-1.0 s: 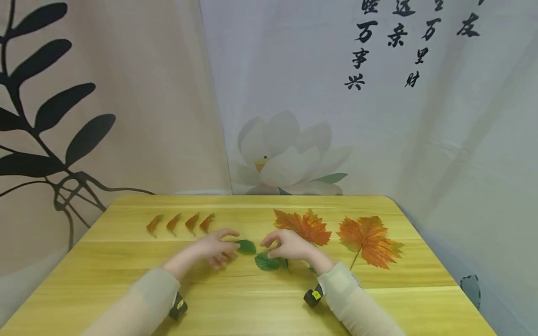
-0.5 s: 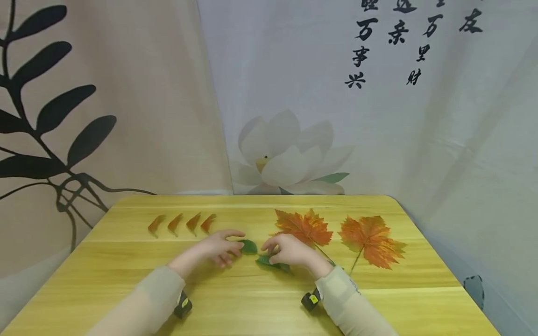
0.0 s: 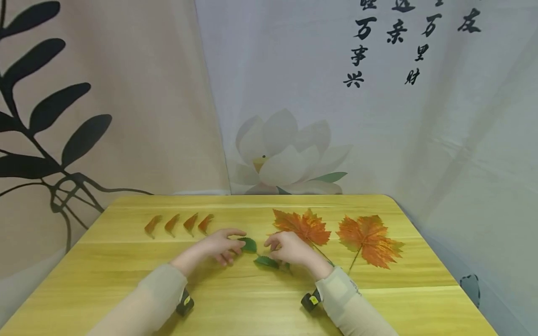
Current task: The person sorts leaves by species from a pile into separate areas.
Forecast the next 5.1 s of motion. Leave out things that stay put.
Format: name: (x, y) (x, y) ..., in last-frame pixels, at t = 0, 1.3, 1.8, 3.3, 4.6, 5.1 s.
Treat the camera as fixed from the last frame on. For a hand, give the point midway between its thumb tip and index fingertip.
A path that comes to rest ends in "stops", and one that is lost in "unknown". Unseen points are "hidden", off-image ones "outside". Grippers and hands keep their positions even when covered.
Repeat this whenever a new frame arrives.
small green leaf: (248, 245) (249, 245) (249, 245) (213, 248) (166, 260) (166, 256)
left hand: (241, 238) (245, 243) (245, 242) (206, 244) (166, 256) (166, 253)
right hand: (262, 250) (262, 261) stops

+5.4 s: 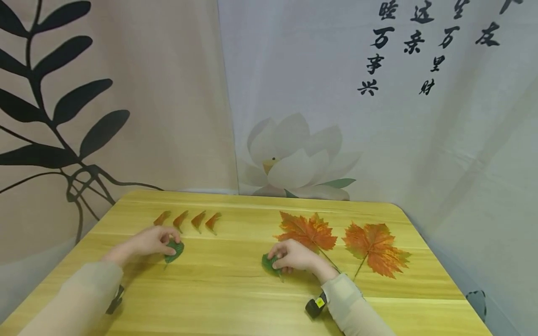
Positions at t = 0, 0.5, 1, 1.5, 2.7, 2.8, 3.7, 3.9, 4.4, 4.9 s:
small green leaf: (270, 264) (252, 252) (225, 249) (203, 249) (192, 252) stops
left hand: (173, 247) (173, 247) (173, 247) (173, 247) (173, 247) (173, 247) (168, 245) (170, 239) (216, 231) (266, 241)
right hand: (265, 262) (247, 250) (220, 248) (198, 249) (188, 254) (188, 254) (188, 246) (200, 242) (278, 243) (320, 259)

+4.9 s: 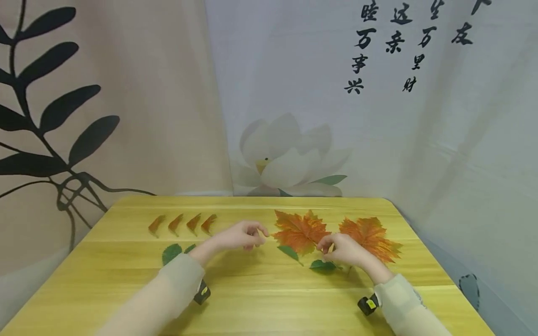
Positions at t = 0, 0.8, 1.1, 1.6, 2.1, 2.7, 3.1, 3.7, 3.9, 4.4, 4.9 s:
narrow green leaf: (288, 252) (292, 253) (293, 255) (287, 256) (286, 258) (284, 259) (282, 261) (249, 236) (227, 234) (211, 253) (211, 255)
left hand: (261, 239) (286, 247) (286, 251) (282, 254) (282, 256) (281, 258) (280, 261) (246, 236) (224, 235) (208, 251) (208, 254)
right hand: (314, 254) (316, 262) (317, 263) stops

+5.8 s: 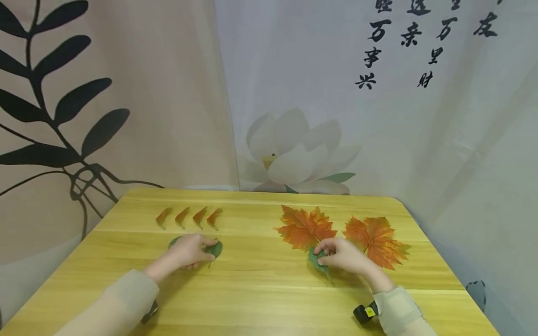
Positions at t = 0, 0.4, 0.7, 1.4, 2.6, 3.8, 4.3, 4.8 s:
small green leaf: (318, 260) (293, 251) (277, 249) (243, 247) (235, 252) stops
left hand: (212, 249) (211, 250) (212, 251) (211, 251) (212, 251) (239, 233) (266, 237) (302, 244)
right hand: (310, 257) (286, 248) (271, 247) (236, 244) (228, 251) (252, 231) (308, 226) (358, 232)

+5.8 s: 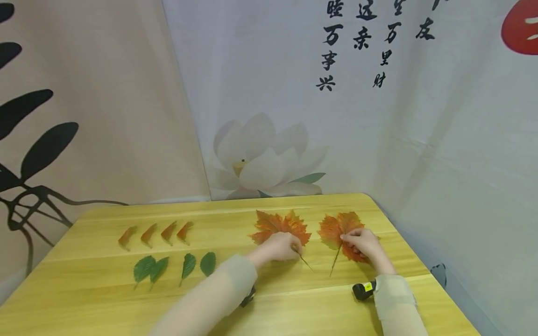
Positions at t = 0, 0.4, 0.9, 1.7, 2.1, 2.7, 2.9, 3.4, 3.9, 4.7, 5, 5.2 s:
large orange maple leaf: (282, 229) (273, 230) (269, 235) (281, 237) (284, 235) (284, 236) (287, 238) (286, 237) (289, 237) (283, 233) (281, 230) (280, 228)
left hand: (295, 256) (278, 257) (264, 253) (268, 262) (266, 256) (262, 261) (262, 260) (264, 259) (270, 256) (269, 253) stops

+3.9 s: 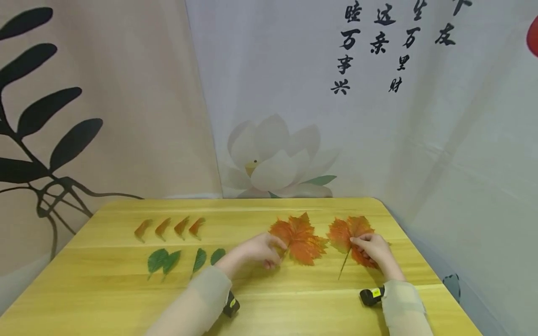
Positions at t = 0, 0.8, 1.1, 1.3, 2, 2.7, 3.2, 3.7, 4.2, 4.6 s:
large orange maple leaf: (298, 239) (292, 235) (290, 231) (289, 229) (287, 226) (279, 219) (263, 209) (255, 216) (256, 222) (257, 224)
left hand: (278, 256) (277, 253) (276, 250) (276, 249) (274, 247) (265, 240) (252, 232) (249, 235) (251, 242) (253, 247)

